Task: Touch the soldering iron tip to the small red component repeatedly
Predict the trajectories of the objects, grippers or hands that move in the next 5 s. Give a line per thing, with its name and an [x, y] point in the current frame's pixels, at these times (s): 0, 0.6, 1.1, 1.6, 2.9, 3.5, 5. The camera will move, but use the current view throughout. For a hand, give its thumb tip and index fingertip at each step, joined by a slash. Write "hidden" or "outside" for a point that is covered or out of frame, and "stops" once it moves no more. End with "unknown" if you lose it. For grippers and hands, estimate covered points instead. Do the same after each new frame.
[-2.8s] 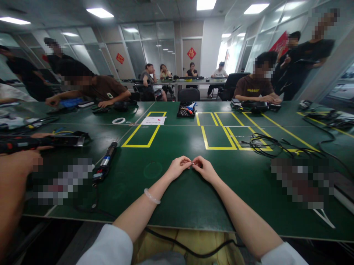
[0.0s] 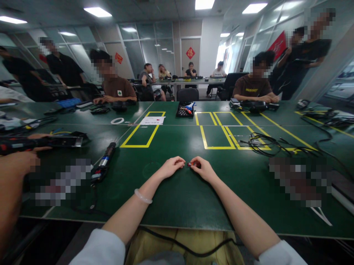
black corded soldering iron with blue label: [105, 160] [107, 158] [107, 159] [111, 159] [187, 152] [187, 153] [135, 156]
left hand: [184, 164]/[185, 163] [116, 167]/[105, 161] [105, 174]/[102, 167] [115, 174]/[109, 167] [189, 169]/[188, 155] [192, 166]/[189, 152] [137, 165]/[132, 156]

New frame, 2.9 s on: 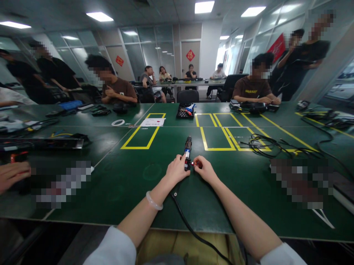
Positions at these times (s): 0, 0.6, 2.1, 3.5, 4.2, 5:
black corded soldering iron with blue label: [186, 155] [187, 155] [135, 159] [112, 160] stops
left hand: [189, 171]/[187, 157] [192, 168]/[188, 154] [137, 167]/[132, 159] [191, 167]/[189, 167] stops

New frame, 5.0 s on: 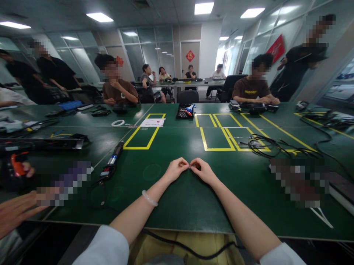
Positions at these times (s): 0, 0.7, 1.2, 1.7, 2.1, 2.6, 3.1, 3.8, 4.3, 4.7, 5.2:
black corded soldering iron with blue label: [112, 160] [112, 160] [112, 160] [112, 160] [112, 160] [112, 160] [116, 160] [134, 156] [175, 152] [187, 155] [187, 155]
left hand: [190, 166]/[188, 166] [191, 169]/[192, 165] [191, 168]/[191, 165] [189, 166]/[189, 166] [189, 166]/[188, 166] [172, 164]/[173, 160] [122, 168]/[111, 164] [138, 168]/[133, 163] [179, 166]/[174, 157] [190, 169]/[188, 156] [191, 167]/[187, 154]

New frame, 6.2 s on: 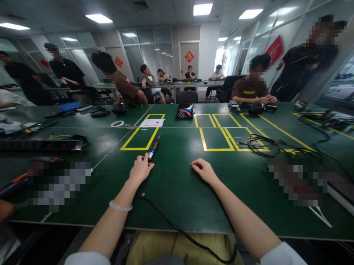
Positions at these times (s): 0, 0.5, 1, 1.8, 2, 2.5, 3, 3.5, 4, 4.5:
black corded soldering iron with blue label: [150, 155] [120, 156] [116, 156] stops
left hand: [153, 163]/[148, 155] [123, 163]/[116, 159] [119, 160]/[115, 162] [189, 166]/[189, 169] [189, 166]/[190, 166] [190, 164]/[189, 166] [190, 166]/[190, 166] [191, 167]/[190, 165] [190, 167]/[189, 166] [190, 167]/[188, 167]

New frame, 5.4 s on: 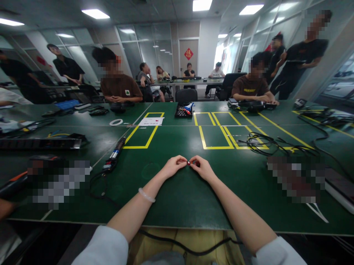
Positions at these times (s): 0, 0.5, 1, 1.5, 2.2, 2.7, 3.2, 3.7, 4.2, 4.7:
black corded soldering iron with blue label: [114, 155] [114, 155] [118, 153] [148, 150] [185, 152] [186, 152] [165, 150] [121, 151] [117, 152] [117, 152]
left hand: [187, 164]/[187, 162] [135, 158]/[126, 150] [126, 163]/[118, 159] [153, 162]/[148, 153] [189, 167]/[186, 152] [191, 162]/[186, 151] [167, 158]/[162, 149] [125, 158]/[118, 154] [138, 153]/[136, 154] [191, 164]/[188, 164]

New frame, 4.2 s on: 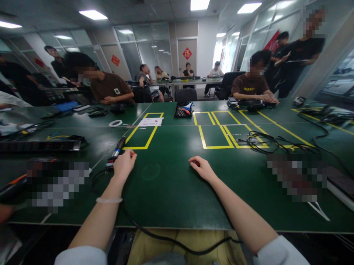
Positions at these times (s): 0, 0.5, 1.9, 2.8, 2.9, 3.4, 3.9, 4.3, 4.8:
left hand: [136, 155]/[133, 155] [189, 165]/[187, 165] [188, 167]/[188, 164] [188, 165]/[187, 163] [188, 165]/[187, 164] [186, 164]/[187, 163] [187, 164]/[188, 164] [187, 165]/[186, 162] [170, 158]/[170, 154]

